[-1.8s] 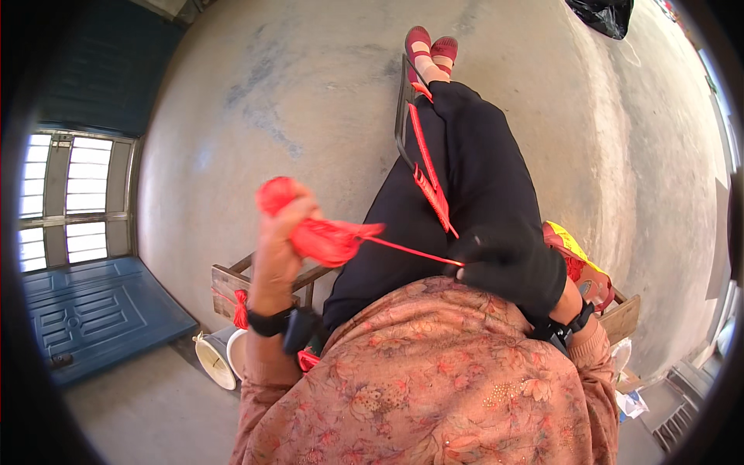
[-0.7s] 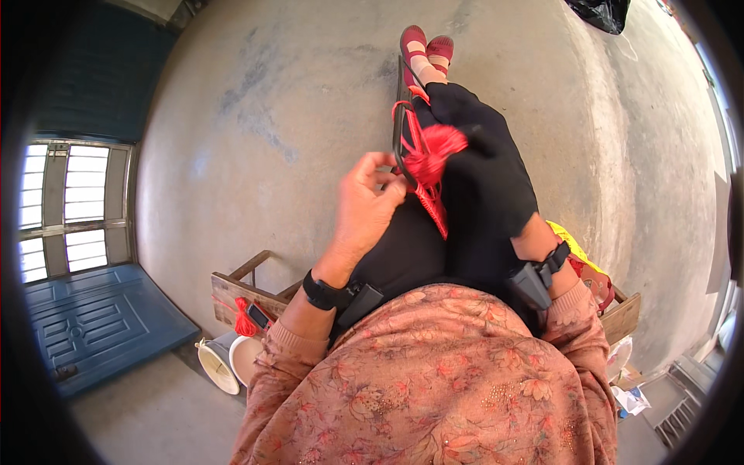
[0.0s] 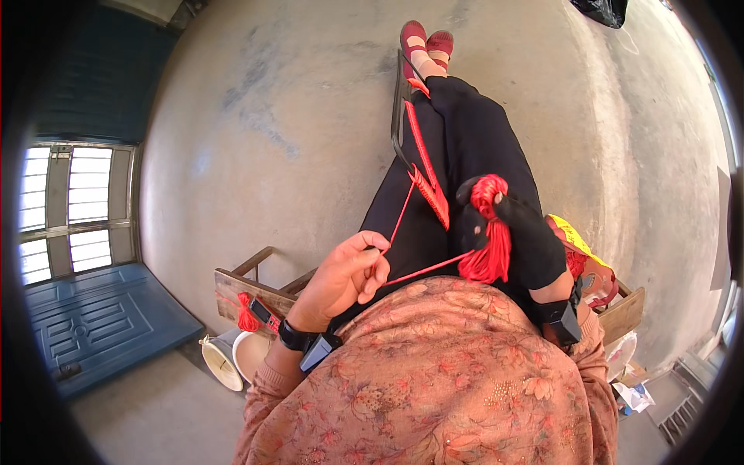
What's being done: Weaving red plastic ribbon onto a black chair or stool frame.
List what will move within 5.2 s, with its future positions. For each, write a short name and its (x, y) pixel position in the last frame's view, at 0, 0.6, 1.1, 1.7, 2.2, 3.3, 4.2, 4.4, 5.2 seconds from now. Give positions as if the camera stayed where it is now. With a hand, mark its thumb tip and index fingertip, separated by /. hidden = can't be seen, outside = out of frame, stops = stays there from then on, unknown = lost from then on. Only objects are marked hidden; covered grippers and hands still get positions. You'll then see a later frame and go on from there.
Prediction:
red plastic ribbon bundle: (491, 228) (505, 148) (426, 183) (263, 252) (398, 193) (406, 195) (431, 199) (464, 194) (432, 196)
left hand: (372, 247)/(382, 249) (342, 185)/(360, 149) (403, 166)/(409, 156) (198, 265)/(217, 205) (426, 194)/(405, 174) (397, 167)/(403, 172) (366, 177)/(414, 170) (382, 187)/(422, 185) (382, 223)/(390, 231)
right hand: (494, 190)/(460, 193) (505, 130)/(499, 120) (443, 144)/(427, 126) (396, 251)/(393, 230) (457, 266)/(447, 270) (430, 175)/(426, 138) (467, 200)/(475, 151) (458, 204)/(455, 161) (421, 206)/(432, 186)

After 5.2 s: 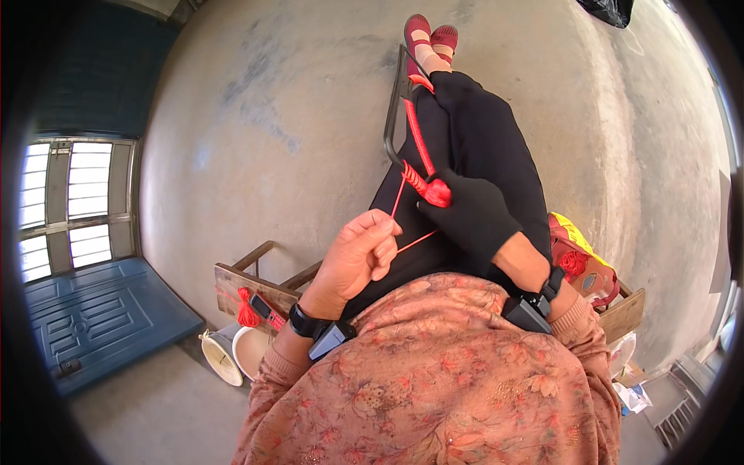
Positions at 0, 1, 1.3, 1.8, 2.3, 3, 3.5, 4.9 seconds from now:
red plastic ribbon bundle: (437, 193) (413, 212) (425, 198) (596, 161) (442, 152) (333, 172) (335, 204) (301, 220)
black metal frame partly wrapped in red ribbon: (409, 139) (391, 139) (392, 137) (411, 133) stops
left hand: (386, 220)/(394, 228) (390, 200)/(391, 187) (397, 201)/(395, 186) (382, 218)/(392, 233) (409, 180)/(416, 159) (287, 173)/(310, 151) (304, 185)/(321, 171) (294, 185)/(308, 178)
right hand: (426, 203)/(437, 182) (428, 211)/(425, 205) (425, 198)/(421, 188) (627, 127)/(599, 113) (457, 165)/(452, 144) (444, 215)/(437, 147) (381, 257)/(348, 205) (469, 248)/(452, 247)

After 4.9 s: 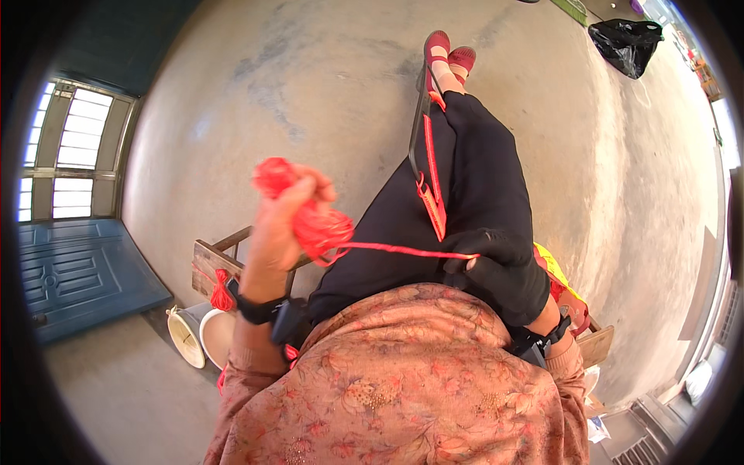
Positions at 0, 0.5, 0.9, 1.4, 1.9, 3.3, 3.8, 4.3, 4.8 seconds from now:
red plastic ribbon bundle: (305, 212) (404, 207) (398, 206) (348, 187) (355, 196) (413, 141) (530, 203) (504, 232) (453, 204)
left hand: (305, 176)/(319, 171) (427, 206)/(423, 187) (424, 195)/(415, 176) (341, 180)/(343, 160) (343, 186)/(345, 169) (380, 179)/(379, 164) (405, 217)/(418, 217) (371, 233)/(379, 239) (364, 264)/(366, 277)
right hand: (466, 264)/(450, 261) (475, 263)/(455, 275) (492, 275)/(478, 268) (405, 269)/(367, 214) (418, 64)/(425, 47) (408, 189)/(407, 175) (584, 165)/(557, 154) (496, 231)/(495, 206) (432, 207)/(441, 192)

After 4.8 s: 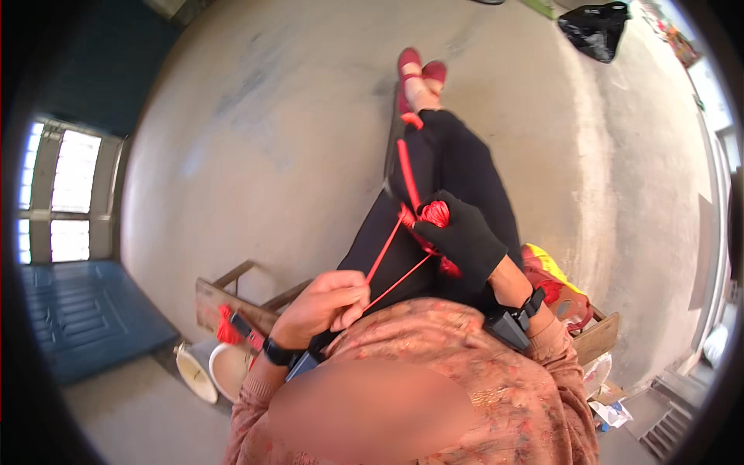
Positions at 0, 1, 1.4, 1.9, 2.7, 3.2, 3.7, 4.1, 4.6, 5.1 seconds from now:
red plastic ribbon bundle: (437, 221) (288, 292) (341, 244) (377, 233) (474, 174) (493, 249) (425, 210) (519, 187) (396, 199) (232, 214)
left hand: (358, 289)/(361, 301) (246, 264)/(274, 260) (347, 228)/(347, 220) (398, 220)/(386, 207) (382, 204)/(382, 194) (358, 220)/(368, 242) (371, 281)/(372, 292) (335, 242)/(358, 233) (376, 195)/(383, 186) (159, 278)/(163, 199)
right hand: (417, 226)/(425, 211) (357, 252)/(341, 209) (438, 297)/(440, 282) (460, 279)/(456, 275) (474, 181)/(460, 158) (478, 266)/(478, 228) (415, 226)/(417, 218) (525, 167)/(516, 156) (416, 212)/(412, 165) (389, 205)/(383, 145)

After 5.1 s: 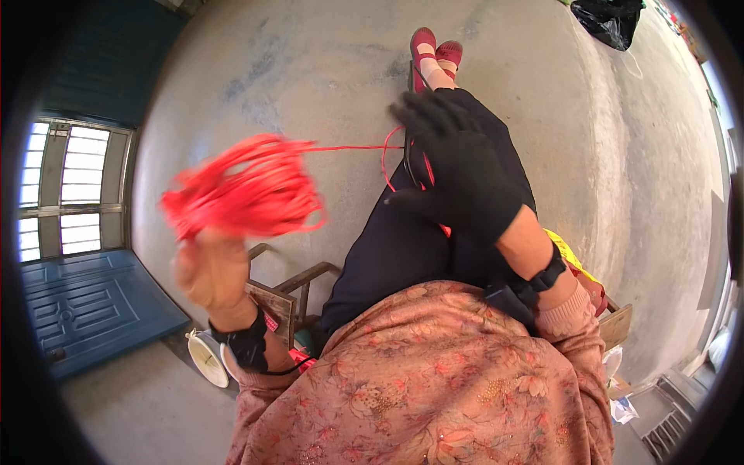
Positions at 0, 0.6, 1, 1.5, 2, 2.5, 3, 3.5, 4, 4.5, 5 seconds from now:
red plastic ribbon bundle: (242, 192) (385, 206) (384, 190) (411, 167) (526, 292) (434, 206) (428, 202) (500, 138) (404, 163) (242, 302) (375, 209)
black metal frame partly wrapped in red ribbon: (416, 157) (416, 157) (416, 157) (416, 157) (416, 157) (418, 152) (404, 148) (418, 142) stops
left hand: (164, 260)/(169, 179) (407, 205)/(398, 178) (402, 193)/(389, 164) (402, 179)/(396, 152) (346, 180)/(386, 187) (361, 255)/(374, 254) (341, 289)/(347, 300) (363, 160)/(377, 126) (405, 175)/(415, 166) (187, 292)/(212, 275) (386, 201)/(384, 192)
right hand: (407, 182)/(400, 120) (478, 259)/(469, 259) (511, 205)/(507, 199) (433, 168)/(429, 152) (531, 295)/(495, 283) (424, 213)/(435, 197) (420, 214)/(430, 194) (500, 150)/(503, 126) (424, 177)/(420, 157) (389, 195)/(387, 159) (466, 264)/(453, 262)

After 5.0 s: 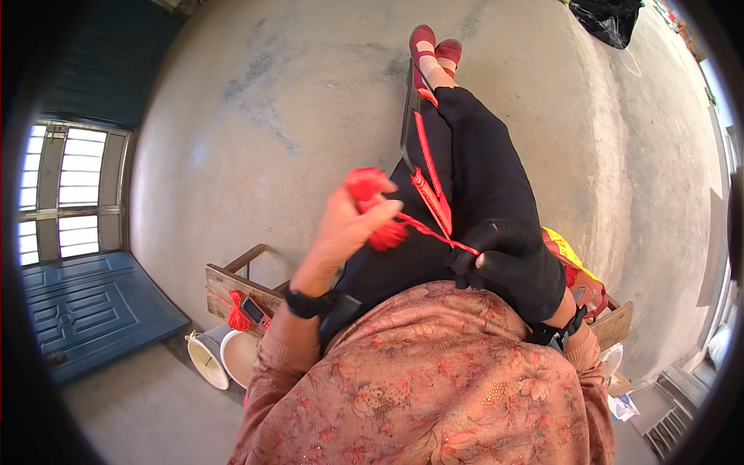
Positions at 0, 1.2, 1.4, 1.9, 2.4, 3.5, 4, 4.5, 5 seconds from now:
red plastic ribbon bundle: (375, 209) (327, 147) (404, 160) (555, 251) (468, 219) (400, 169) (197, 319) (353, 212) (382, 206)
left hand: (387, 202)/(385, 192) (331, 154)/(325, 140) (393, 178)/(388, 157) (375, 196)/(427, 202) (366, 262)/(373, 271) (405, 182)/(412, 166) (124, 311)/(149, 314) (366, 192)/(364, 181) (403, 190)/(399, 168)
right hand: (470, 266)/(456, 263) (479, 147)/(482, 127) (426, 179)/(422, 164) (523, 225)/(536, 193) (468, 183)/(457, 195) (422, 180)/(417, 148) (400, 177)/(377, 144) (493, 260)/(468, 270) (487, 248)/(462, 263)

